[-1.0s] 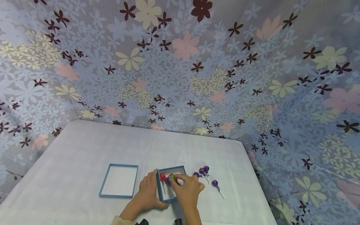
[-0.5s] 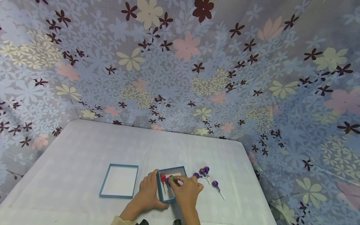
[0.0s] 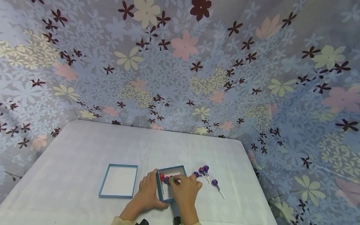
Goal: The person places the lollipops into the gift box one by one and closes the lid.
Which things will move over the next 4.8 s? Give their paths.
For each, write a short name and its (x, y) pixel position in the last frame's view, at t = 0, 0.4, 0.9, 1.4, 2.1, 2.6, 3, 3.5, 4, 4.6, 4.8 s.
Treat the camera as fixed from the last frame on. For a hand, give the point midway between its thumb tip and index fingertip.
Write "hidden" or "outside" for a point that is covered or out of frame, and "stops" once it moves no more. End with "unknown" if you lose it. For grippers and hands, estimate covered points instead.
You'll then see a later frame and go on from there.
purple lollipop: (215, 183) (215, 183) (215, 183) (215, 183) (215, 183) (215, 183) (215, 183) (215, 183) (215, 183) (211, 168) (212, 169)
left hand: (168, 186) (168, 186) (168, 186) (168, 187) (169, 187) (166, 178) stops
right hand: (176, 178) (176, 178) (177, 180) (178, 182) (186, 177) (195, 166) (205, 168) (211, 171) (214, 172) (218, 174) (219, 174)

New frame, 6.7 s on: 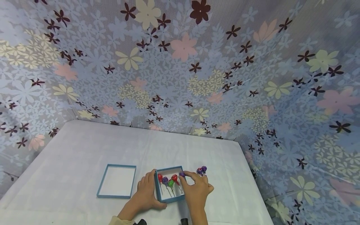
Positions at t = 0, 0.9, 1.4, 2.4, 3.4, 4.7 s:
purple lollipop: (182, 174) (166, 180) (165, 181) (165, 181) stops
right hand: (186, 173) (170, 180) (169, 180) (170, 181) (171, 180) (193, 171)

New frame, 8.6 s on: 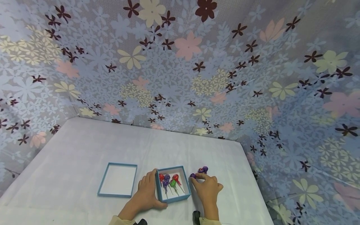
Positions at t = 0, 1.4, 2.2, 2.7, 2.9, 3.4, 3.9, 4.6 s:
purple lollipop: (192, 176) (189, 173) (178, 175) (174, 177) (173, 178) (172, 179) stops
right hand: (198, 175) (195, 173) (182, 174) (178, 176) (177, 177) (176, 178) stops

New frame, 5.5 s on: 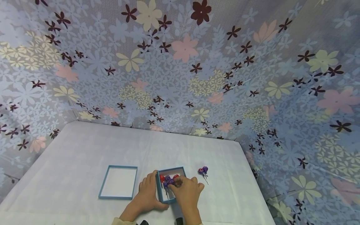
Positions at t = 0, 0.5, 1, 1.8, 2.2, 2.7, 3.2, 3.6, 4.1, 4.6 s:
right hand: (176, 182) (177, 183) (179, 178) (185, 172) (188, 170) (200, 168) (201, 168) (202, 168) (204, 167) (205, 168)

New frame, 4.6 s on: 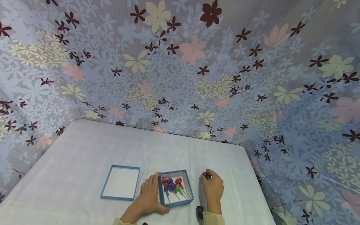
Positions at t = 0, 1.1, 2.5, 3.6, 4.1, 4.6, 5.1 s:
purple lollipop with red patch: (205, 174) (205, 175) (200, 174) (197, 172) (193, 173) (192, 171) (186, 173)
right hand: (209, 172) (209, 174) (204, 173) (200, 172) (198, 172) (197, 170) (189, 172)

